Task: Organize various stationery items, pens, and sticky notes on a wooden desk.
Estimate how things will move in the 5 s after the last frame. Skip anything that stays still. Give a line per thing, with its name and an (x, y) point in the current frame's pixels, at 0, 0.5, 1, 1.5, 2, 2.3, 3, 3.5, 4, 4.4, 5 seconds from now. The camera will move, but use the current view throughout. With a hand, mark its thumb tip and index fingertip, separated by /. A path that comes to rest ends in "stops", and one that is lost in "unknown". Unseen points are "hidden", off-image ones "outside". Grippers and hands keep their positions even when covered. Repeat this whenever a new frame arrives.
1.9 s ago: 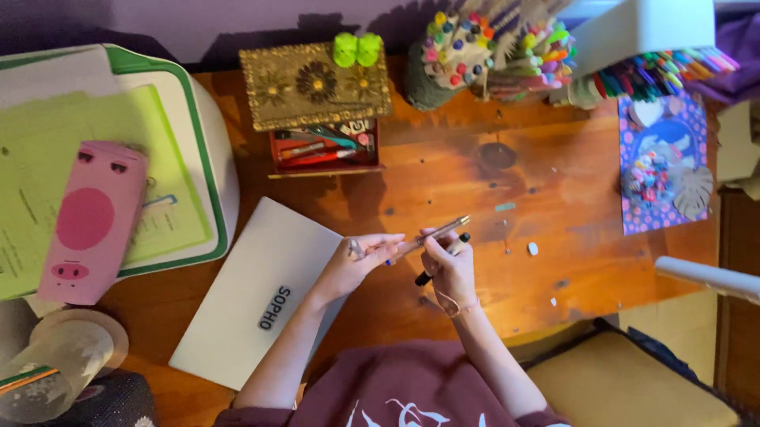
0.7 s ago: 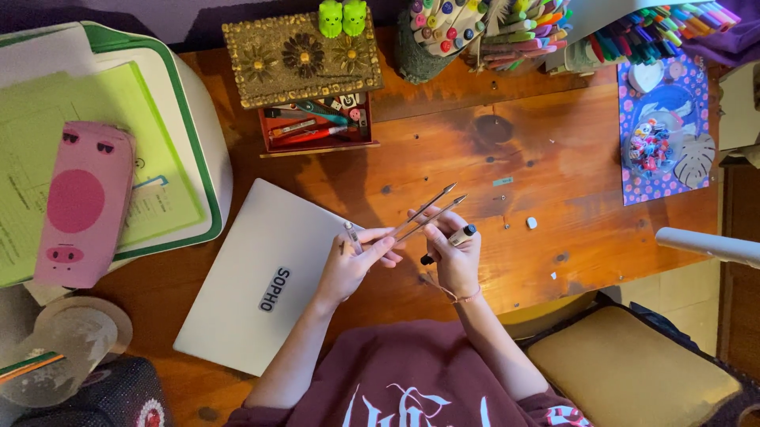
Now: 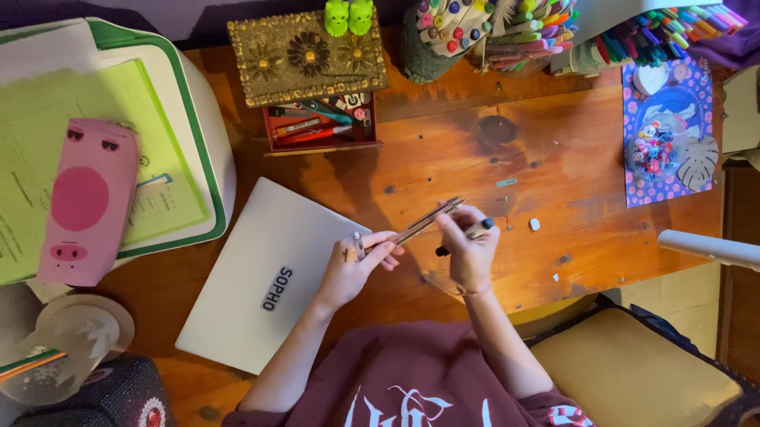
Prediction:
pair of clear ballpoint pens: (424, 222) (345, 153) (319, 121) (313, 123) hidden hidden hidden hidden hidden hidden hidden
white marker with black cap: (465, 236) (412, 162) (374, 113) (461, 205) (513, 189) (521, 161) (605, 63) (566, 52) hidden hidden hidden
white and silver pen: (359, 246) (282, 155) (264, 174) (301, 175) (293, 156) (353, 211) (378, 217) (380, 220) (380, 221) (414, 255) (444, 273)
red-lined drawer of the gold box: (321, 125) (321, 125) (321, 125) (318, 120) (314, 104) (323, 99) stops
left hand: (390, 245)/(398, 235) (313, 155)/(313, 143) (277, 159)/(301, 160) (305, 151)/(307, 144) (301, 131)/(306, 120) (368, 195)/(375, 186) (396, 202)/(401, 200) (398, 206)/(403, 204) (401, 212)/(397, 202) (426, 254)/(427, 242) (444, 273)/(455, 286)
right hand: (438, 216)/(444, 209) (381, 147)/(386, 146) (350, 112)/(373, 114) (465, 189)/(468, 174) (541, 179)/(519, 153) (509, 198)/(525, 154) (637, 74)/(636, 65) (572, 65)/(584, 43) (501, 227)/(493, 212) (518, 273)/(517, 272) (516, 238)/(524, 236)

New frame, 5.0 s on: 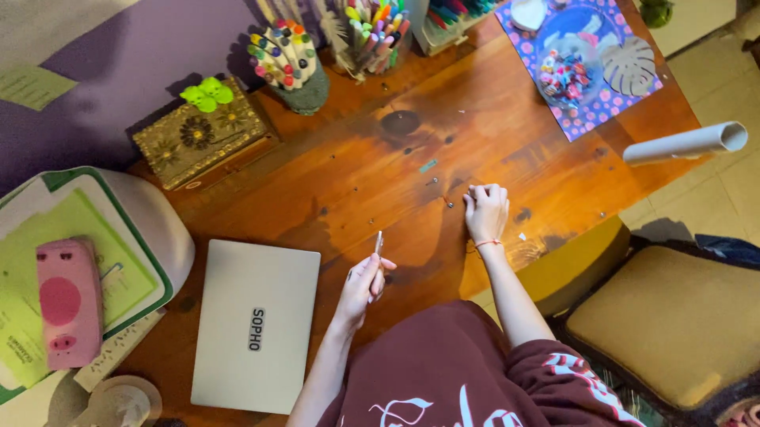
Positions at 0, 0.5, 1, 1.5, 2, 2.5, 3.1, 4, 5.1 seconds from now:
white and silver pen: (376, 256) (347, 233) (347, 209) (314, 201) (226, 175) (211, 176) hidden hidden hidden
red-lined drawer of the gold box: (228, 166) (228, 166) (228, 166) (211, 161) (223, 178) (219, 179) (210, 164) (234, 145) (234, 145)
small white eraser: (471, 191) (385, 197) (350, 206) (295, 196) (236, 184) hidden hidden hidden hidden
small teal sticky tab: (427, 166) (427, 166) (427, 166) (427, 166) (427, 166) (427, 166) (427, 166) (417, 166) (562, 419)
left hand: (374, 256)/(394, 265) (355, 239)/(354, 216) (348, 223)/(315, 201) (213, 164)/(236, 166) (242, 196)/(254, 192) (242, 201)/(256, 199) (218, 165)/(236, 162) (301, 298)/(310, 318) (514, 397)/(521, 375)
right hand: (465, 198)/(471, 193) (397, 196)/(386, 188) (346, 212)/(347, 203) (320, 193)/(320, 194) (227, 160)/(240, 177) (237, 182)/(242, 175) (364, 243)/(365, 236) (417, 158)/(423, 161) (550, 407)/(548, 411)

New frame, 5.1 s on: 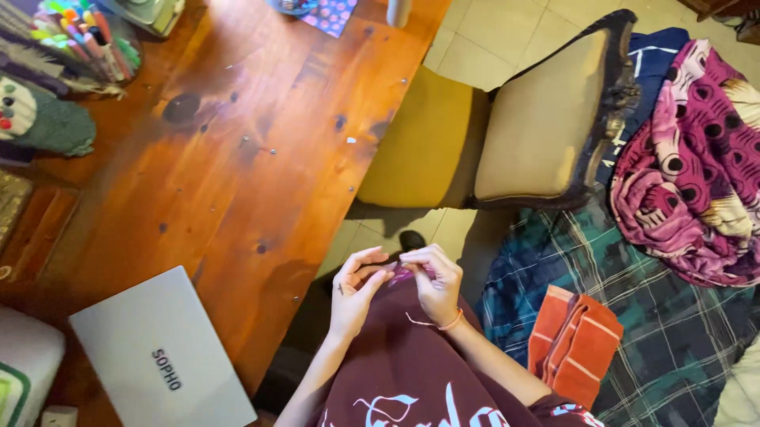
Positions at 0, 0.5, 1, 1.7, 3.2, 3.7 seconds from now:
wooden chair with yellow upholstery: (505, 140) (527, 121) (516, 144) (431, 260) (459, 21) hidden
left hand: (385, 273)/(381, 250) (525, 188)/(533, 209) (521, 217)/(524, 219) (400, 364)/(400, 361) (499, 10)/(501, 19) outside
right hand: (402, 258)/(401, 263) (643, 151)/(636, 164) (643, 91)/(655, 87) (528, 259)/(532, 262) (582, 43)/(572, 52) outside

